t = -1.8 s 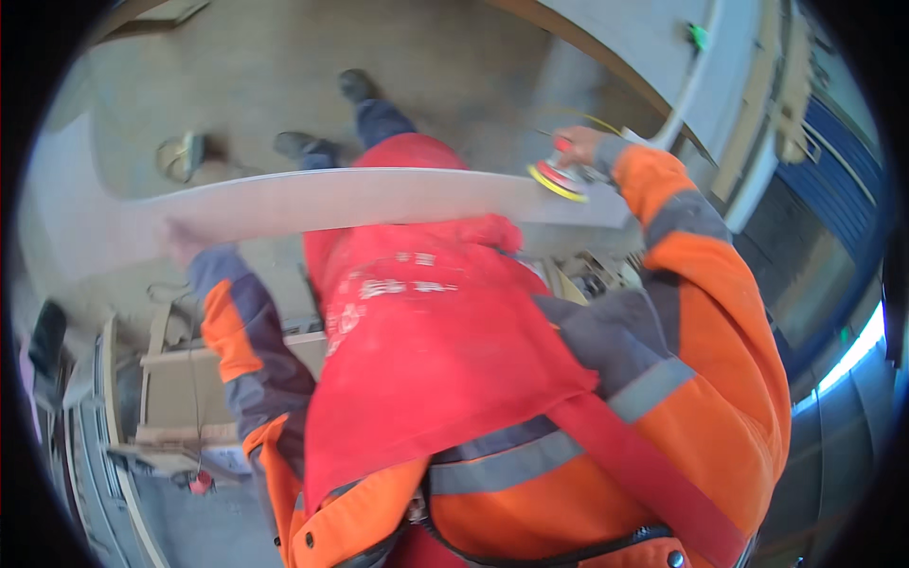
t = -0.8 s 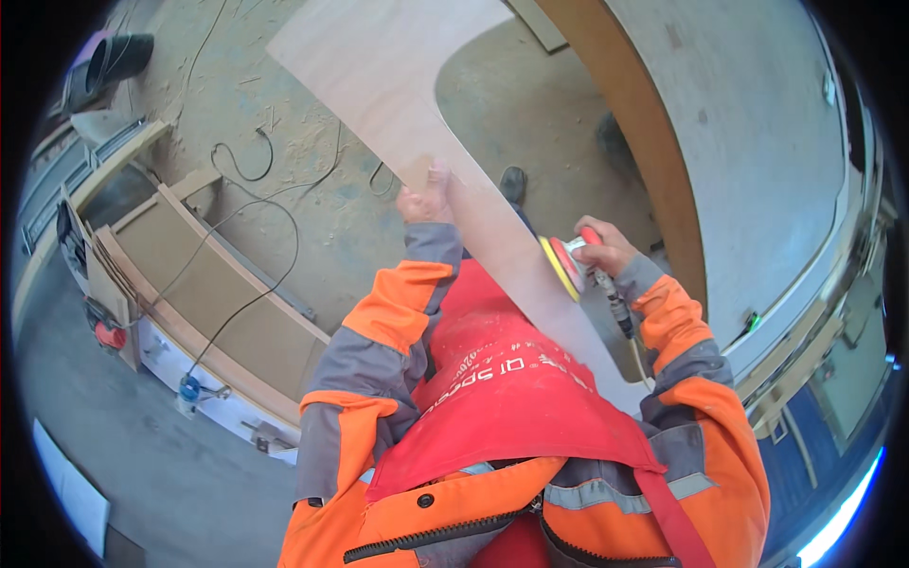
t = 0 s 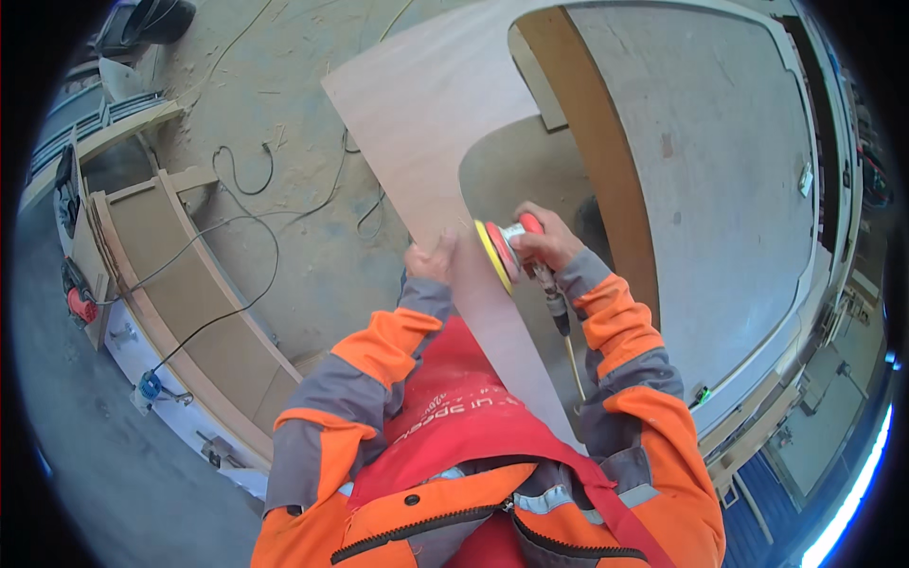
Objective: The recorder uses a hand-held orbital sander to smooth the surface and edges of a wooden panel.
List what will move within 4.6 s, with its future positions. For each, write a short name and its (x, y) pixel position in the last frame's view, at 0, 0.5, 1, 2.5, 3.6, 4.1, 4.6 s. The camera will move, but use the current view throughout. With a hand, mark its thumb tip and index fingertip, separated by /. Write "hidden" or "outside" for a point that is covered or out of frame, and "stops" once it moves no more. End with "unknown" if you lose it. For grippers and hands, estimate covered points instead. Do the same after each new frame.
red and yellow orbital sander: (508, 248) (601, 371) (622, 508) (511, 507) (550, 531) outside hidden
large cut-out plywood panel: (480, 295) (462, 282) (469, 285) (471, 271) (500, 240) stops
left hand: (452, 231)/(449, 226) (437, 226)/(433, 222) (449, 257)/(446, 266) (561, 422)/(560, 409) (545, 522)/(557, 512) (519, 476)/(526, 459) (345, 351)/(338, 325)
right hand: (518, 239)/(517, 227) (606, 376)/(613, 356) (617, 510)/(633, 517) (510, 508)/(514, 513) (549, 538)/(550, 529) outside unknown

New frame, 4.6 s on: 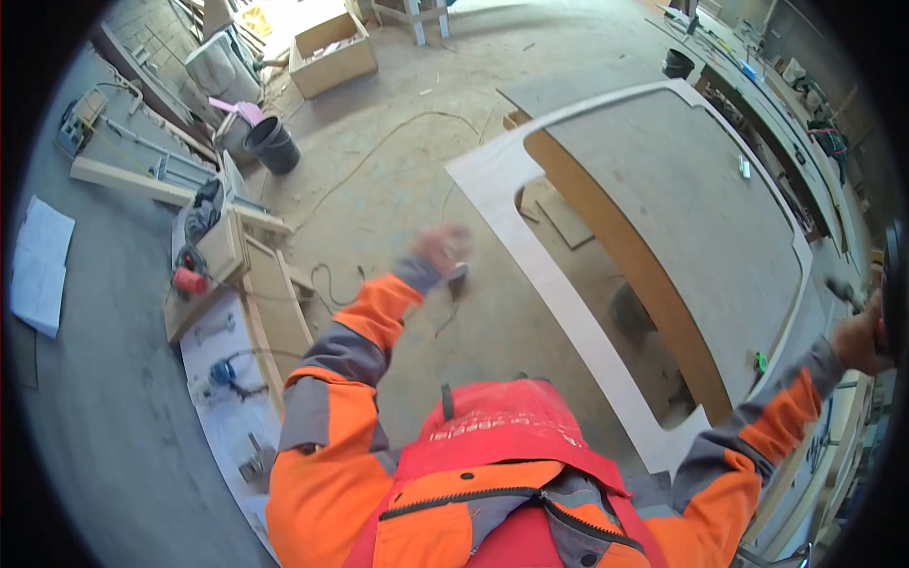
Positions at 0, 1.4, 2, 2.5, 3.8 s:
red and yellow orbital sander: hidden (526, 56) outside outside outside
left hand: (474, 261)/(473, 242) outside outside outside (696, 47)/(697, 54)

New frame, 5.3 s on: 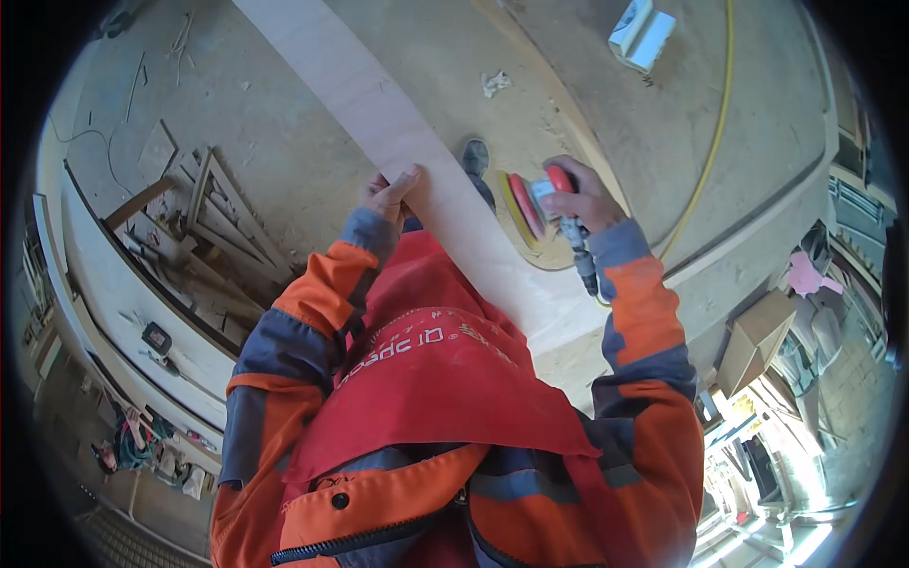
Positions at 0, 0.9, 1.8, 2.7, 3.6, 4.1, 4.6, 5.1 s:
red and yellow orbital sander: (538, 202) (536, 215) (536, 211) (512, 207) (527, 217) (512, 182) (528, 216) (471, 133)
large cut-out plywood panel: (405, 149) (462, 133) (462, 126) (412, 134) (448, 137) (453, 136) (417, 88) (438, 105)
left hand: (414, 169)/(417, 161) (429, 151)/(427, 143) (426, 155)/(427, 148) (414, 160)/(418, 160) (423, 158)/(427, 157) (415, 151)/(423, 148) (346, 78)/(352, 77) (344, 64)/(348, 71)
right hand: (547, 204)/(547, 177) (535, 203)/(535, 192) (533, 196)/(532, 183) (510, 193)/(509, 178) (528, 207)/(527, 188) (522, 185)/(517, 168) (532, 211)/(533, 194) (476, 122)/(477, 111)

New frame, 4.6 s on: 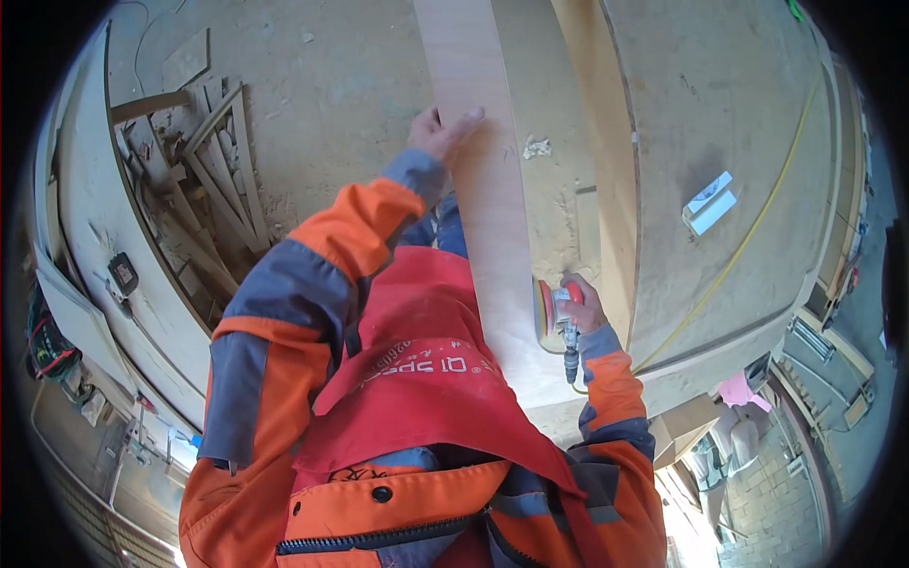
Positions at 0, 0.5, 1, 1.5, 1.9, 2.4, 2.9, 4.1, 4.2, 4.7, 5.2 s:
red and yellow orbital sander: (555, 305) (553, 227) (548, 251) (547, 249) (544, 211) (541, 229) (539, 202) (540, 152) (538, 190) (537, 179) (537, 166)
large cut-out plywood panel: (480, 128) (482, 135) (476, 121) (478, 129) (476, 129) (464, 88) (462, 78) (462, 65) (455, 60) (459, 63) (462, 64)
left hand: (477, 120)/(474, 116) (482, 105)/(472, 107) (476, 96)/(467, 95) (469, 87)/(467, 85) (467, 82)/(465, 81) (459, 87)/(458, 82) (463, 90)/(462, 89) (466, 85)/(472, 89) stops
right hand: (562, 304)/(564, 288) (564, 222)/(563, 209) (556, 245)/(558, 228) (552, 244)/(555, 230) (552, 215)/(554, 202) (551, 232)/(553, 220) (549, 201)/(552, 190) (551, 156)/(552, 145) (549, 179)/(552, 166) (546, 168)/(549, 157) (548, 155)/(548, 143)

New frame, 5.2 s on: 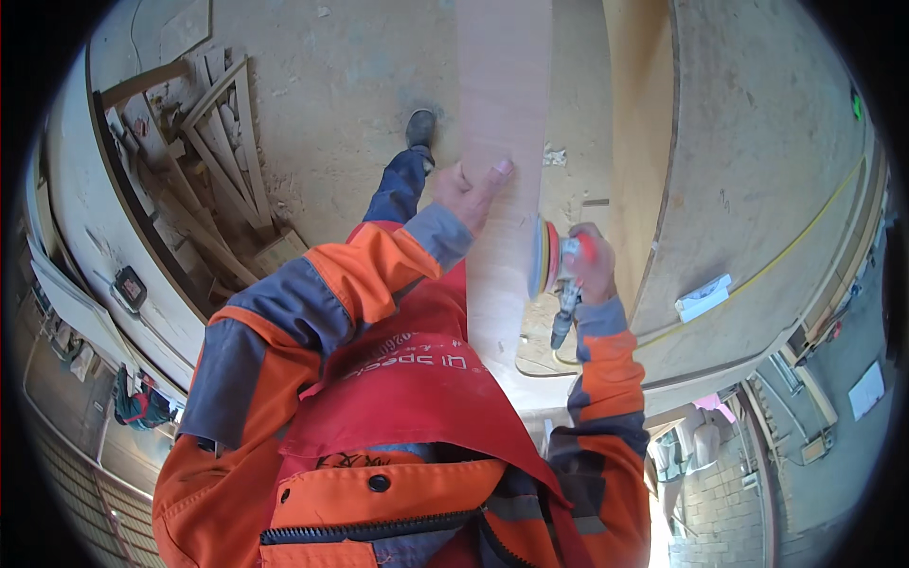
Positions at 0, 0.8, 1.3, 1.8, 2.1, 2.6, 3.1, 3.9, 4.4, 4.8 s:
red and yellow orbital sander: (558, 257) (567, 233) (568, 194) (565, 243) (584, 149) (564, 146) (540, 179) (560, 178) (561, 152) (561, 120)
large cut-out plywood panel: (506, 142) (509, 137) (495, 118) (509, 94) (514, 101) (488, 90) (465, 83) (488, 84) (484, 86) (480, 84)
left hand: (507, 171)/(508, 169) (512, 170)/(515, 167) (502, 168)/(504, 166) (501, 53)/(501, 60) (510, 49)/(511, 54) (482, 33)/(486, 36) (458, 29)/(458, 28) (477, 46)/(481, 51) (482, 45)/(486, 49) (481, 51)/(484, 58)
right hand: (571, 253)/(573, 231) (577, 232)/(580, 213) (582, 192)/(582, 173) (574, 241)/(578, 223) (597, 150)/(594, 135) (575, 152)/(576, 138) (557, 185)/(559, 171) (573, 166)/(571, 152) (579, 140)/(574, 130) (577, 109)/(575, 98)

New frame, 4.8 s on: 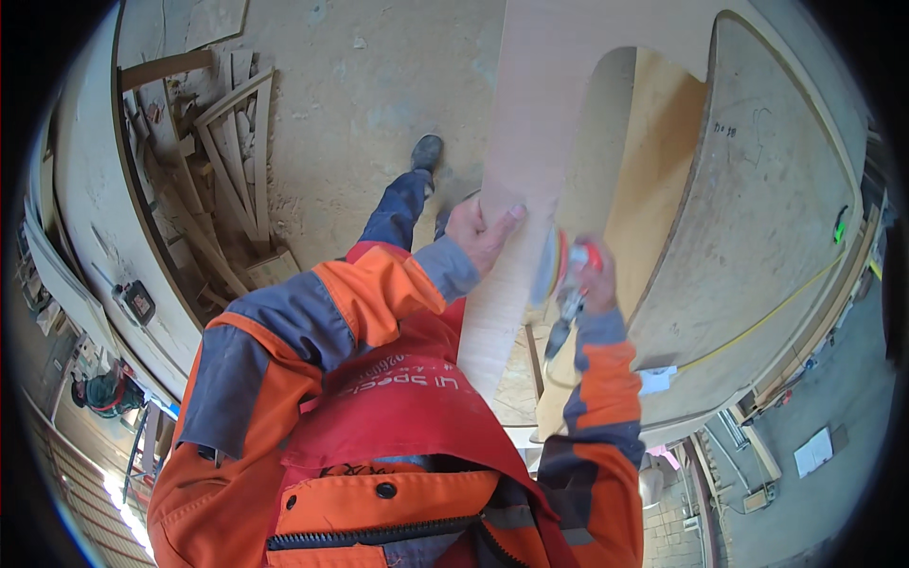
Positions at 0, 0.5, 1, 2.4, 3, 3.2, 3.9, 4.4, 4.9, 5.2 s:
red and yellow orbital sander: (564, 266) (566, 265) (566, 253) (585, 194) (609, 119) (603, 129) (597, 135) (589, 131) (590, 151) (597, 147)
large cut-out plywood panel: (511, 234) (521, 202) (521, 175) (528, 132) (521, 124) (519, 124) (514, 122) (508, 123) (522, 126) (528, 136)
left hand: (520, 209)/(519, 204) (518, 212)/(516, 205) (515, 214)/(513, 208) (527, 128)/(526, 121) (516, 132)/(518, 123) (515, 130)/(517, 123) (508, 126)/(510, 118) (505, 125)/(508, 116) (518, 125)/(519, 119) (527, 129)/(525, 122)
right hand: (579, 264)/(579, 244) (582, 259)/(582, 241) (582, 248)/(582, 230) (607, 189)/(603, 174) (632, 121)/(624, 112) (628, 129)/(621, 118) (621, 131)/(616, 120) (609, 137)/(605, 128) (611, 152)/(604, 143) (613, 157)/(606, 142)

